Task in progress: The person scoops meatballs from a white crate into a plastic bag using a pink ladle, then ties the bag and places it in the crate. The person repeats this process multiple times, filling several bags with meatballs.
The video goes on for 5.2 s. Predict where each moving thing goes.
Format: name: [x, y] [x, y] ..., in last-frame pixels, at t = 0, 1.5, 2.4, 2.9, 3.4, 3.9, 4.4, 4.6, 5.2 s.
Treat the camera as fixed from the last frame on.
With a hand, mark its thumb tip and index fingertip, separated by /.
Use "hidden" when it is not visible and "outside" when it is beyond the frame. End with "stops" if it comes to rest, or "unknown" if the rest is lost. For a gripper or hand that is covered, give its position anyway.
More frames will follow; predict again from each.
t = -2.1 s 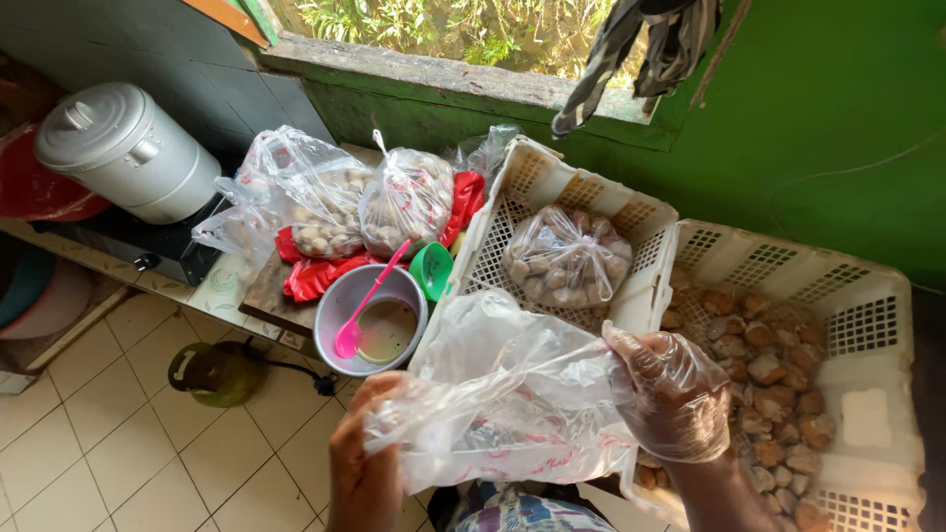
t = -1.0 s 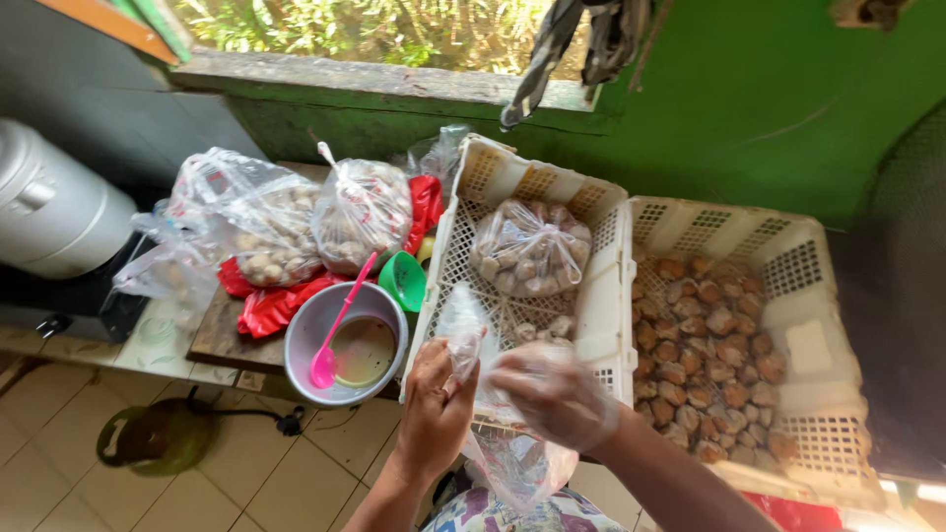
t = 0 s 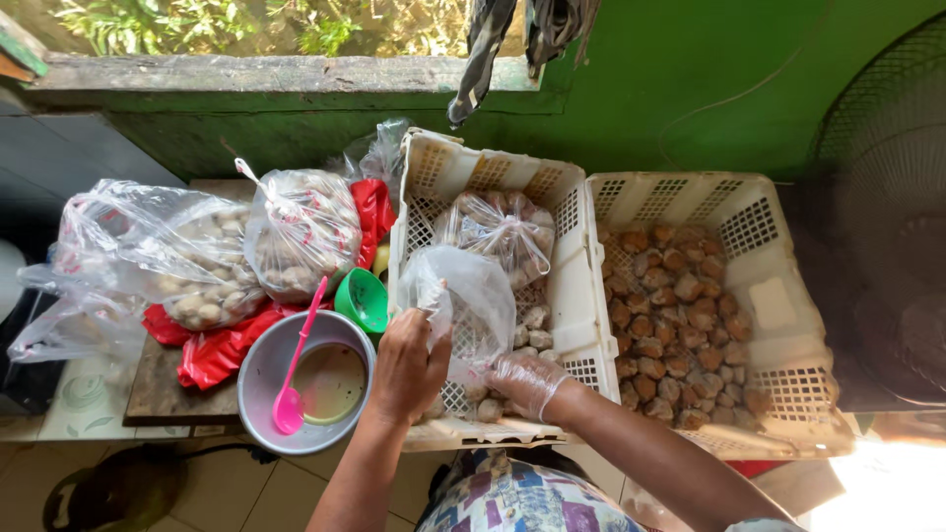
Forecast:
clear plastic bag with red print: [458, 313] [444, 342] [470, 345] [476, 357] [474, 362] [457, 316] [466, 311] stops
handful of grey meatballs: hidden hidden [554, 316] [527, 311] [500, 306] [471, 301] hidden hidden hidden
left hand: [446, 332]/[432, 323] [369, 341]/[338, 289] [424, 332]/[404, 281] [421, 326]/[396, 277] [430, 328]/[417, 295] [415, 298]/[388, 238] [413, 310]/[412, 296] [423, 310]/[423, 291] [426, 315]/[421, 296]
right hand: [508, 397]/[487, 383] [553, 314]/[544, 311] [545, 328]/[540, 315] [535, 365]/[542, 359] [538, 352]/[537, 343] [460, 321]/[460, 284] [517, 310]/[524, 314] [536, 340]/[532, 336] [507, 333]/[510, 323]

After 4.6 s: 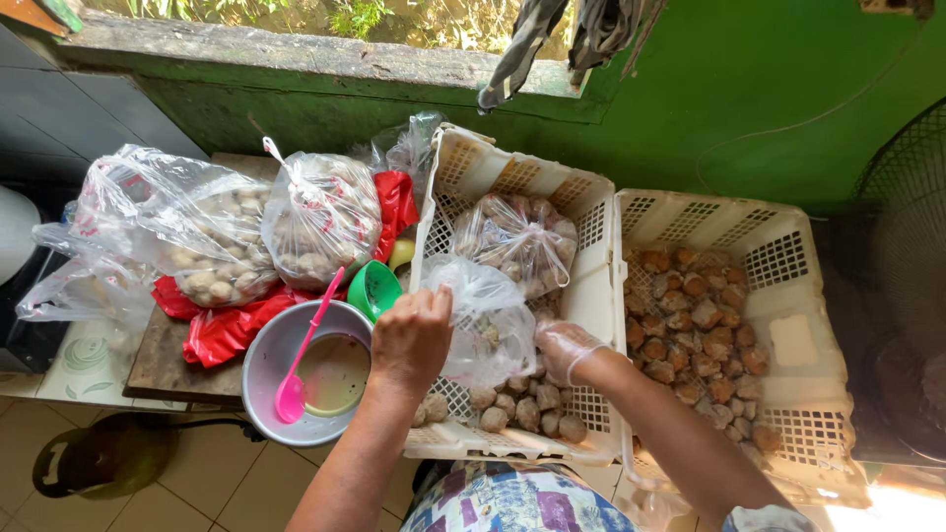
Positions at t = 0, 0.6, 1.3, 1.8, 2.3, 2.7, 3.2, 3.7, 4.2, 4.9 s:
left hand: [439, 311]/[441, 292] [442, 317]/[438, 297] [452, 318]/[439, 301] [453, 321]/[439, 305] [454, 317]/[439, 293] [458, 315]/[439, 300] [458, 313]/[438, 305] [455, 313]/[433, 310] [455, 310]/[433, 304] [445, 314]/[426, 314]
right hand: [547, 351]/[543, 347] [518, 340]/[521, 331] [479, 327]/[479, 321] [552, 356]/[550, 341] [561, 358]/[552, 338] [556, 352]/[545, 337] [489, 318]/[479, 314] [515, 361]/[510, 342] [535, 374]/[529, 363] [508, 323]/[508, 327]

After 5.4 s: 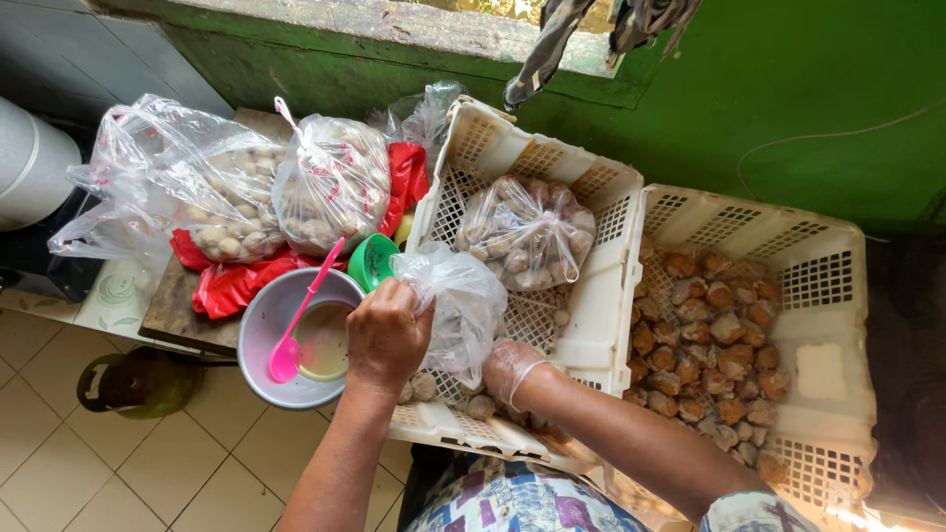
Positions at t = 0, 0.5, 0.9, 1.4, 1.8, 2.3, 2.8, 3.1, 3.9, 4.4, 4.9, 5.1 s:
handful of grey meatballs: hidden hidden hidden hidden hidden hidden hidden hidden hidden hidden [489, 367] [474, 315]
left hand: [433, 299]/[413, 303] [447, 299]/[426, 300] [447, 300]/[431, 290] [446, 301]/[429, 298] stops
right hand: [502, 388]/[500, 379] [489, 399]/[479, 401] [483, 295]/[481, 288] [516, 370]/[523, 366] [514, 392]/[507, 396] [489, 307]/[480, 302] [545, 368]/[542, 358] [547, 376]/[540, 355] [537, 333]/[534, 327] [548, 357]/[543, 341] [485, 364]/[470, 352] [460, 317]/[467, 294]

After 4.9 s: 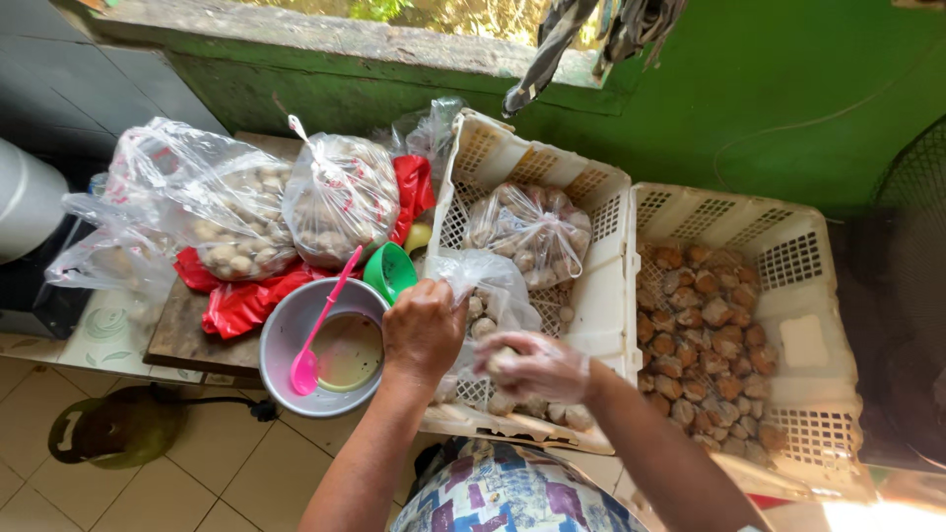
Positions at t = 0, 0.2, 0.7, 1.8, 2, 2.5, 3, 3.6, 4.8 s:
clear plastic bag with red print: [488, 307] [481, 306] [498, 328] [493, 335] [495, 334] [494, 327] [492, 308] [495, 326] [484, 315]
handful of grey meatballs: [504, 364] [481, 319] hidden hidden hidden hidden hidden hidden hidden
left hand: [466, 297]/[447, 302] [466, 296]/[445, 300] [471, 337]/[456, 330] [464, 325]/[452, 329] [466, 324]/[457, 325] [468, 325]/[457, 325] [470, 327]/[447, 345] [480, 343]/[460, 352] [455, 376]/[482, 344]
right hand: [501, 360]/[483, 351] [468, 320]/[471, 299] [549, 395]/[550, 391] [538, 375]/[552, 314] [538, 373]/[553, 311] [532, 371]/[547, 315] [497, 345]/[502, 347] [529, 393]/[518, 355] [481, 341]/[474, 321]

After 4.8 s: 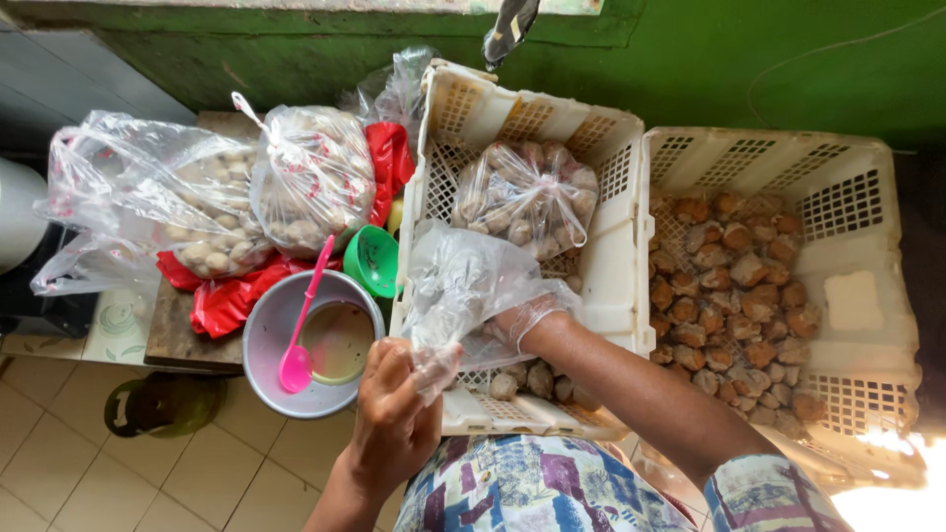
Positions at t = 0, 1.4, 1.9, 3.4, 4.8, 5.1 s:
clear plastic bag with red print: [476, 296] [482, 314] [474, 303] [469, 290] stops
left hand: [437, 377]/[461, 344] [451, 355]/[447, 308] [439, 351]/[441, 314] [429, 301]/[450, 265] [402, 291]/[412, 258] [411, 296]/[422, 261]
right hand: [482, 316]/[475, 294] [568, 374]/[565, 363] [493, 355]/[490, 346] [467, 301]/[461, 289] [515, 368]/[507, 346] [522, 368]/[510, 355]

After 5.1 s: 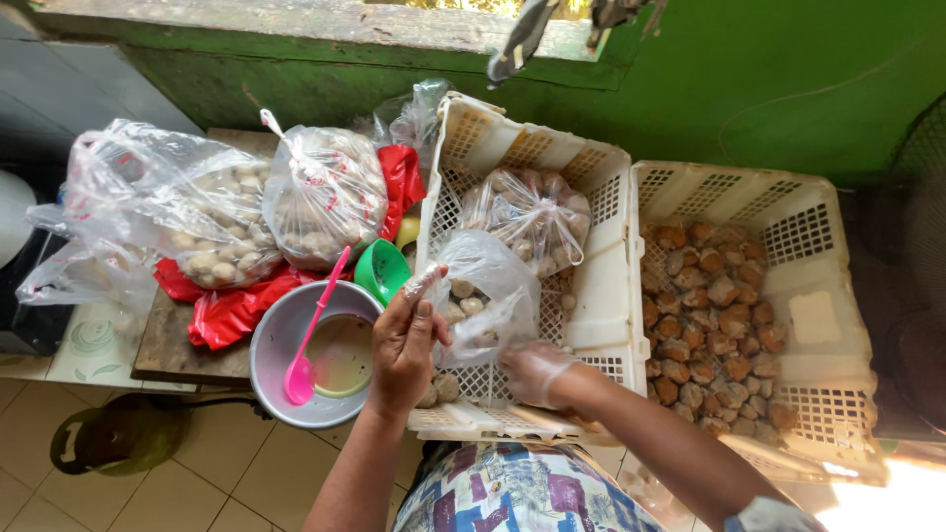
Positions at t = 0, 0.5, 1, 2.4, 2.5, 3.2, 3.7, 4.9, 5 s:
clear plastic bag with red print: [482, 299] [479, 292] [482, 299] [481, 307] [477, 299] [484, 314] [479, 306] [505, 274] [502, 285]
handful of grey meatballs: hidden hidden hidden [545, 377] [497, 343] hidden hidden hidden hidden
handful of grey meatballs: hidden hidden hidden [554, 399] [554, 399] [554, 399] [554, 399] [520, 401] [553, 389]
left hand: [427, 306]/[438, 273] [438, 314]/[453, 281] [439, 312]/[453, 279] [437, 311]/[451, 280] [437, 310]/[453, 281] [437, 312]/[451, 281] [436, 280]/[452, 251] [443, 229]/[466, 206] [448, 235]/[470, 211]
right hand: [519, 384]/[506, 372] [485, 341]/[479, 333] [526, 391]/[520, 387] [551, 385]/[550, 386] [504, 338]/[495, 351] [565, 406]/[558, 403] [540, 378]/[515, 367] [521, 416]/[510, 402] [553, 402]/[529, 388]

